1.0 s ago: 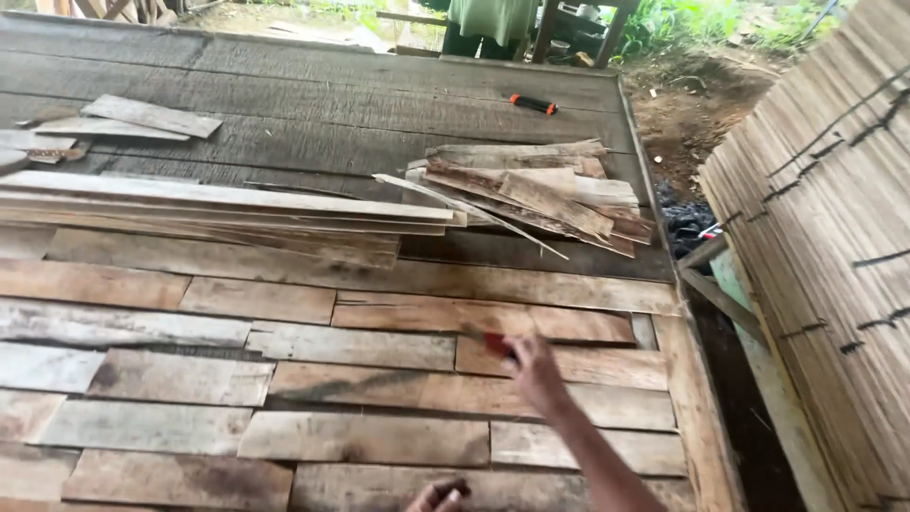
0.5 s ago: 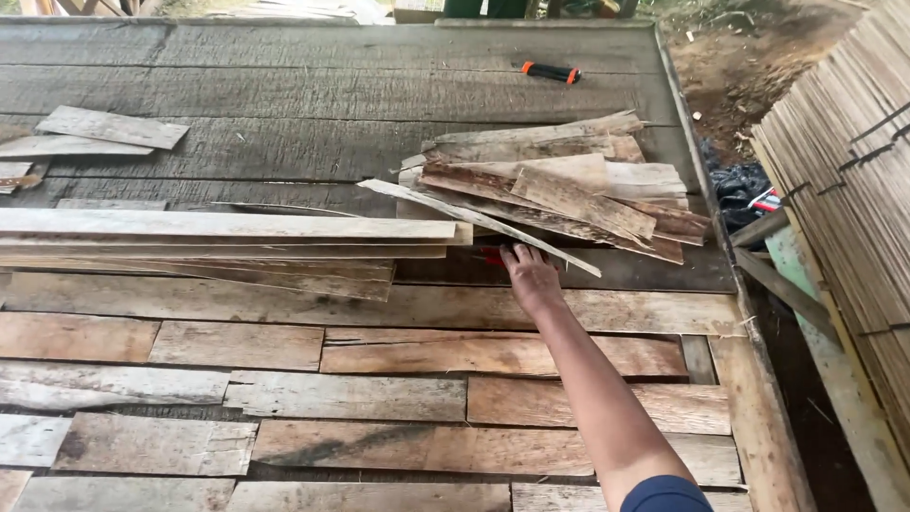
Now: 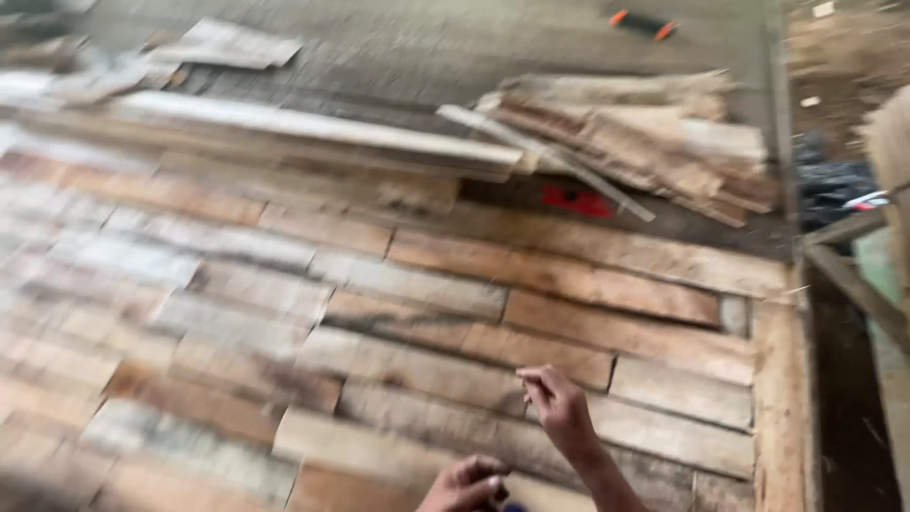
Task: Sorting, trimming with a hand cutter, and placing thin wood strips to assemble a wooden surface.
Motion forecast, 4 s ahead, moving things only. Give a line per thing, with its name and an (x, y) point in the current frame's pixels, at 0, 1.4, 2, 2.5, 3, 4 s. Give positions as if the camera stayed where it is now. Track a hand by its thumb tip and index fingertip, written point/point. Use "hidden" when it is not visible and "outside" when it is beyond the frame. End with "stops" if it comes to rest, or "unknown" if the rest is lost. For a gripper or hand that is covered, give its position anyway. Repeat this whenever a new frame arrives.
small roll of brown tape: (493, 491) outside outside outside outside outside
left hand: (498, 482)/(505, 471) outside outside outside outside outside
right hand: (528, 381)/(519, 377) outside outside outside outside outside

